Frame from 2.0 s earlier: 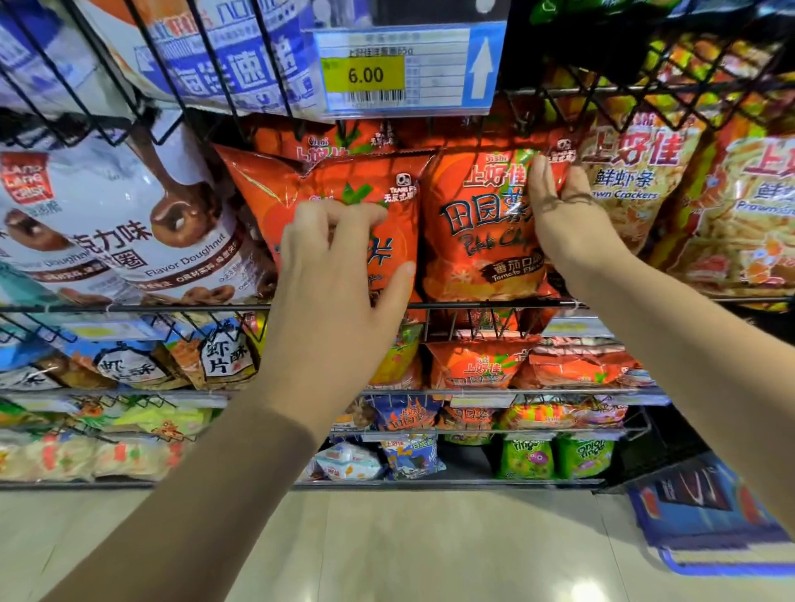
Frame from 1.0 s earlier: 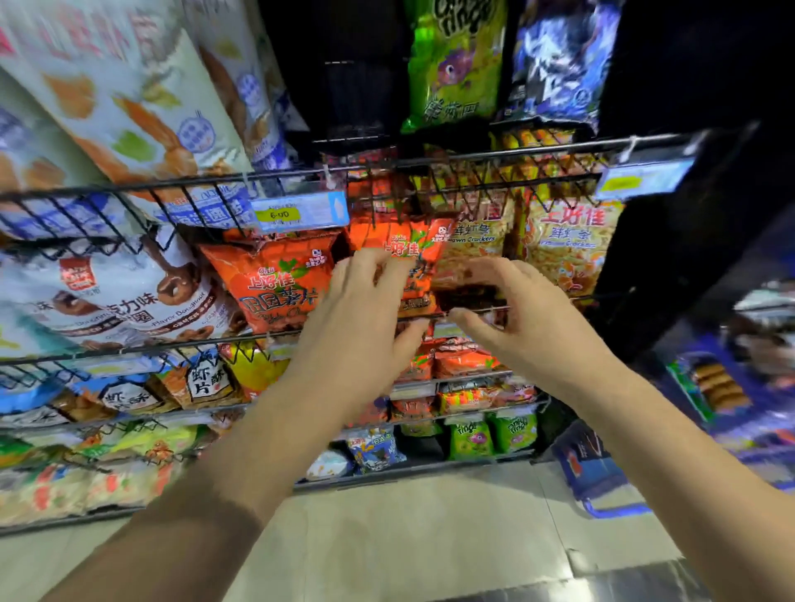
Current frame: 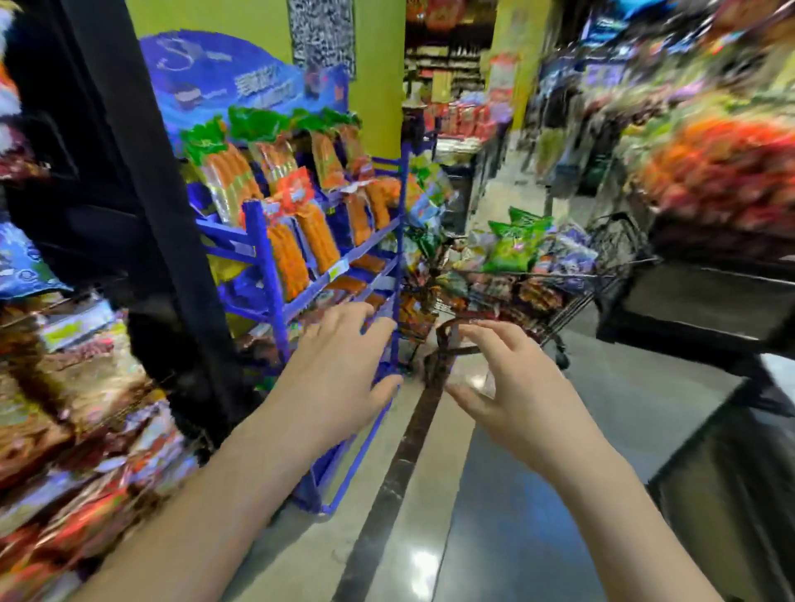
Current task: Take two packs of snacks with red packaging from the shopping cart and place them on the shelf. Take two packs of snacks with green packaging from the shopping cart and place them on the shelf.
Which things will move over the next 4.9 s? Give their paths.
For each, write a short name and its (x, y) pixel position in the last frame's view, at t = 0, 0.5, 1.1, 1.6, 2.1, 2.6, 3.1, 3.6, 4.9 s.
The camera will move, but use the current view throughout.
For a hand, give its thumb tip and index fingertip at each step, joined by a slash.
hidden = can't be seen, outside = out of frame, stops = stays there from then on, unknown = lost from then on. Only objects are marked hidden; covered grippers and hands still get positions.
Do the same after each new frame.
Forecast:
green onion rings bag: (509, 248) (509, 248) (509, 248) (509, 248) (509, 248) (508, 247) (508, 249) (499, 223) (461, 199)
green onion rings bag: (530, 225) (530, 225) (530, 225) (530, 225) (530, 225) (530, 225) (530, 225) (526, 227) (508, 201)
left hand: (405, 372)/(395, 316) (601, 295)/(592, 257) (558, 243)/(551, 223) (523, 230)/(521, 217) (507, 241)/(499, 234) (513, 246)/(495, 242) (512, 245)/(496, 247) (504, 218)/(490, 225) (471, 193)/(454, 202)
right hand: (445, 384)/(460, 326) (639, 300)/(647, 264) (588, 244)/(594, 227) (548, 227)/(552, 218) (532, 235)/(533, 228) (525, 231)/(528, 229) (531, 230)/(535, 228) (526, 224)/(542, 229) (510, 193)/(508, 201)

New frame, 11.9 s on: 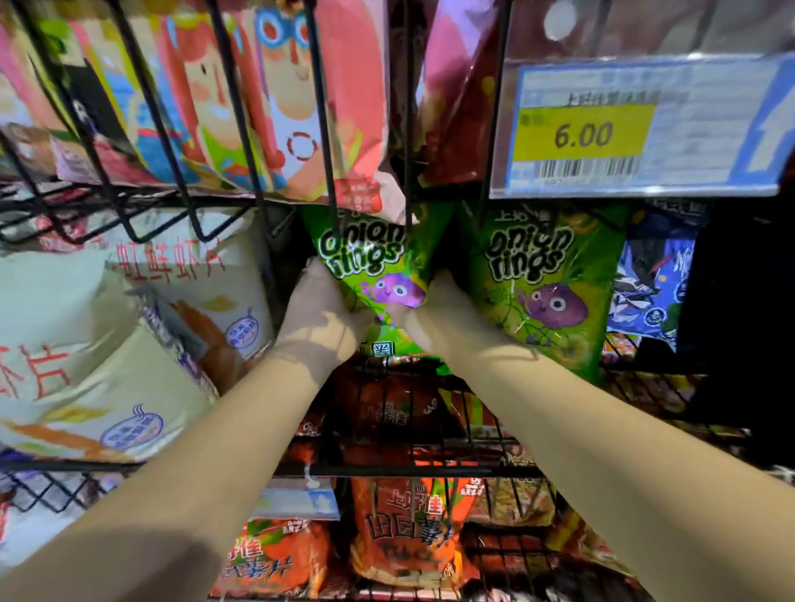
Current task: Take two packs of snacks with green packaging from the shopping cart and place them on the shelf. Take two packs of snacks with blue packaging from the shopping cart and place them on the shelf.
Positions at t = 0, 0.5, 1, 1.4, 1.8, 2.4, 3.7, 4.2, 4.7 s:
green onion rings bag: (376, 273) (375, 273) (391, 291) (391, 291) (391, 291) hidden hidden hidden hidden

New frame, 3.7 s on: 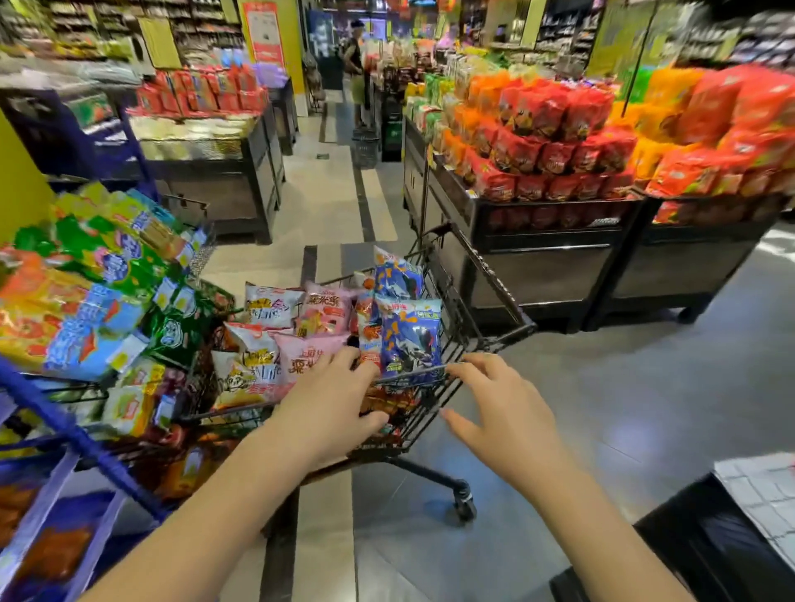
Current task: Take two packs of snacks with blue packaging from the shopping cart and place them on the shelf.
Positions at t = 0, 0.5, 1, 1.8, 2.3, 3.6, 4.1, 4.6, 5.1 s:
blue fish snack bag: (410, 338) (410, 338) (410, 338) (408, 326) (362, 294) (307, 286) (298, 286) (273, 356) outside
blue fish snack bag: (397, 276) (397, 276) (397, 276) (397, 276) (401, 282) (383, 296) (371, 276) (321, 326) (247, 449)
left hand: (390, 410)/(379, 363) (393, 343)/(384, 318) (400, 332)/(383, 311) (415, 336)/(390, 321) (369, 292)/(343, 285) (307, 272)/(282, 279) (297, 264)/(252, 283) (284, 337)/(227, 358) outside
right hand: (438, 407)/(445, 361) (424, 338)/(429, 313) (427, 318)/(428, 302) (432, 304)/(433, 292) (416, 285)/(421, 279) (378, 289)/(384, 297) (373, 262)/(371, 261) (338, 303)/(321, 299) (296, 409)/(239, 419)

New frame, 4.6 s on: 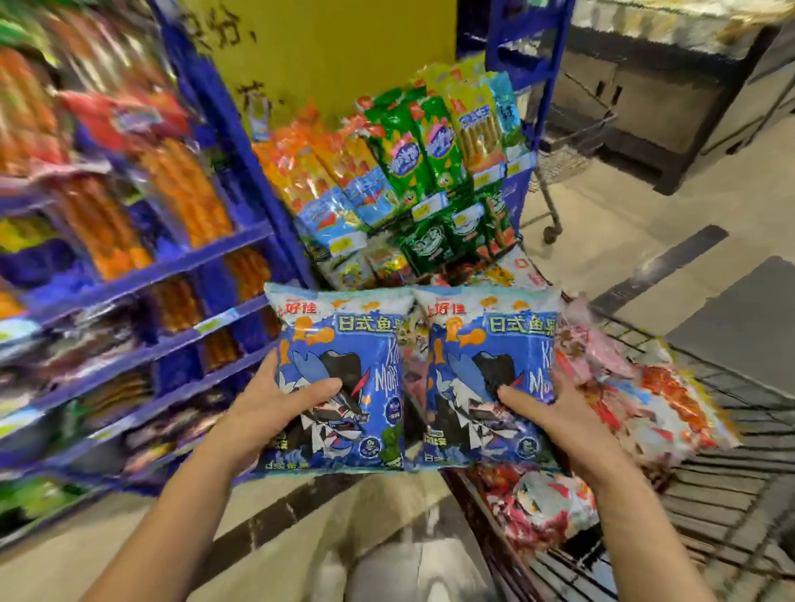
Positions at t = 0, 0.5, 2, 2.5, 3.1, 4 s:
blue fish snack bag: (338, 380) outside outside outside outside outside
blue fish snack bag: (487, 377) (218, 443) outside outside outside outside
left hand: (344, 379)/(320, 334) outside outside outside outside outside
right hand: (495, 390)/(509, 353) (174, 502)/(222, 414) outside outside outside outside

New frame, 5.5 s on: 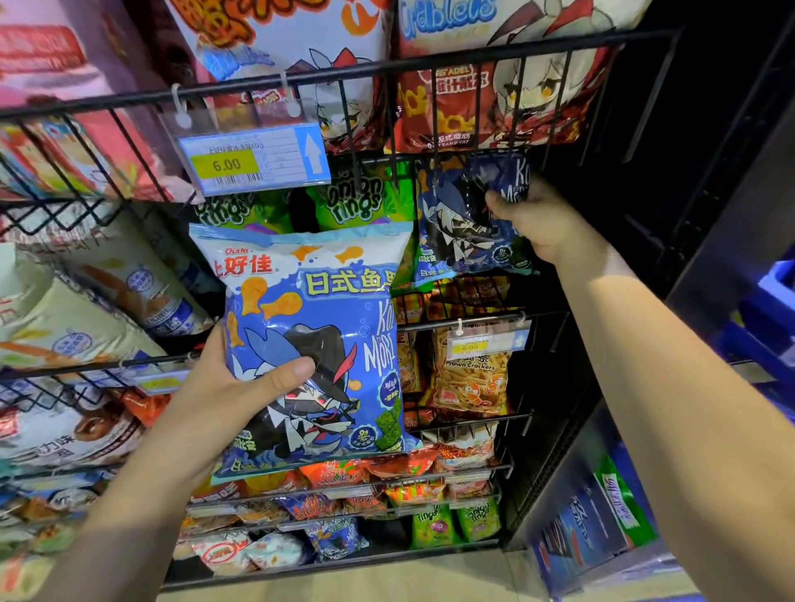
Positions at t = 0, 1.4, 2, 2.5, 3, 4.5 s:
blue fish snack bag: (313, 350) (457, 278) (481, 235) (486, 241) stops
left hand: (324, 361)/(282, 297) (481, 247)/(451, 237) (465, 222)/(430, 200) (477, 264)/(441, 219) (489, 286)/(437, 225) (466, 305)/(410, 238)
right hand: (477, 191)/(491, 177) (520, 227)/(513, 225) (511, 202)/(523, 194) (513, 250)/(534, 223) (517, 273)/(538, 241) (514, 278)/(561, 229)

